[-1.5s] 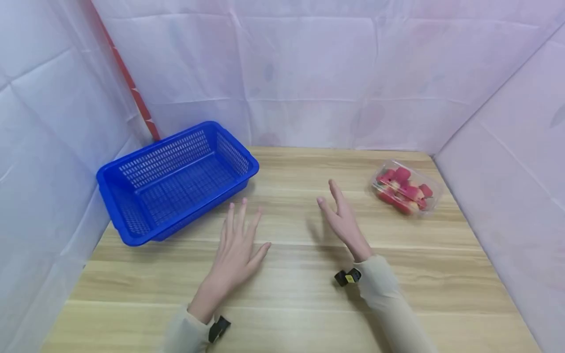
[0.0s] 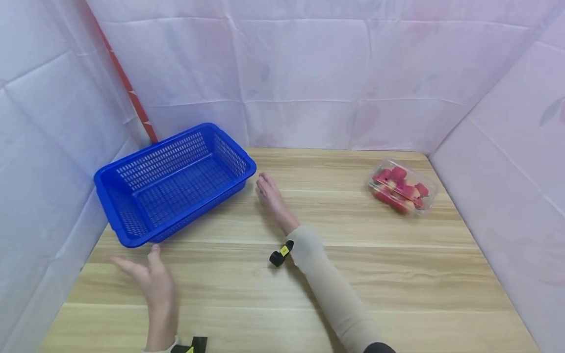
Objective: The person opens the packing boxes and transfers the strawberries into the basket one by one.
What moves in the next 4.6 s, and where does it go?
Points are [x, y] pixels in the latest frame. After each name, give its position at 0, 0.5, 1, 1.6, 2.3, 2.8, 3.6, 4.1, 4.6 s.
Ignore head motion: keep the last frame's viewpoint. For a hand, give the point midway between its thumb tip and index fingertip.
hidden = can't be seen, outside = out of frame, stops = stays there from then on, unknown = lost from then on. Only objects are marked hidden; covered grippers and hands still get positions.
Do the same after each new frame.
blue plastic basket: [175, 185] [175, 185] [181, 186] [196, 188] [219, 192] [230, 195] [236, 198] stops
left hand: [132, 254] [136, 243] [147, 242] [162, 248] [194, 251] [232, 256] [261, 265] [270, 267] [270, 269]
right hand: [269, 174] [265, 164] [264, 161] [278, 156] [295, 155] [299, 150] [299, 149] [306, 151] [371, 187]

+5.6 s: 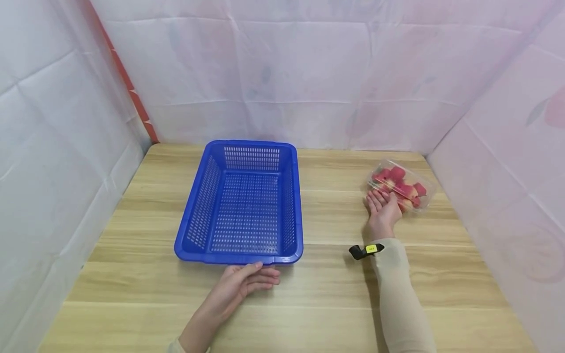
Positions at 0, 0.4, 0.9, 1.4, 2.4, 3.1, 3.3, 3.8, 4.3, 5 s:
clear plastic clamshell fruit box: [401, 187] [391, 189] [374, 196] [363, 202] [360, 206] stops
round red strawberry: [397, 174] [387, 175] [364, 183] [352, 190] [345, 195] stops
left hand: [275, 270] [276, 271] [289, 284] [334, 294] [349, 235] [348, 232] [348, 230] stops
right hand: [400, 191] [391, 197] [375, 212] [371, 223] [351, 225] stops

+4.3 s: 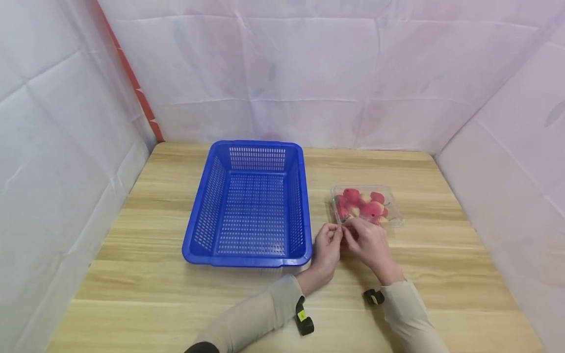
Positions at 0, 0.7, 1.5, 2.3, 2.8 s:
right hand: [355, 231] [357, 229] [373, 191] [360, 146] [358, 144]

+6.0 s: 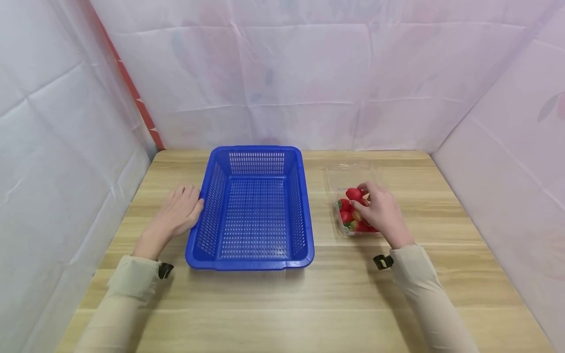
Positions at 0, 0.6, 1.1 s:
round red strawberry: [354, 194] [335, 181] [311, 173]
right hand: [367, 196] [348, 182] [321, 174]

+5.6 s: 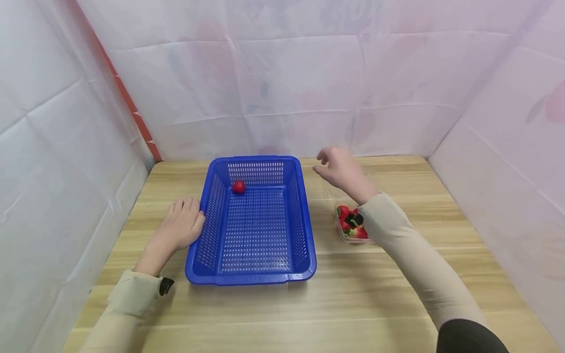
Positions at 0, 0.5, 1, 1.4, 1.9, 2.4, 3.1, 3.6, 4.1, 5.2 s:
pointed red and yellow strawberry: hidden [354, 218] [354, 218] [354, 218] [352, 215] [352, 214] [355, 210] [355, 208] [353, 203] [323, 187]
right hand: [325, 163] [360, 185] [362, 212] [362, 216] [369, 222] [369, 222] [369, 212] [368, 212] [364, 205] [333, 188]

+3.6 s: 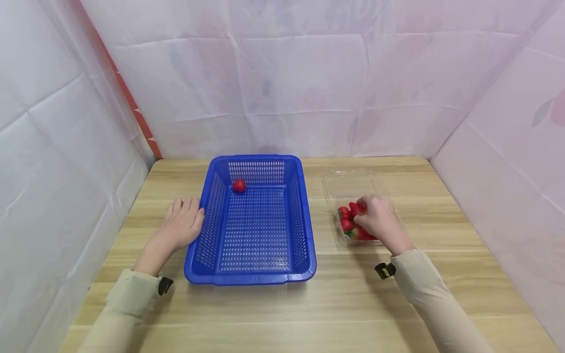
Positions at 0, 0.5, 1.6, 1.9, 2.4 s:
pointed red and yellow strawberry: [357, 209] [354, 203] [323, 187] [305, 183] [280, 176]
right hand: [370, 213] [365, 206] [334, 188] [315, 185] [287, 178]

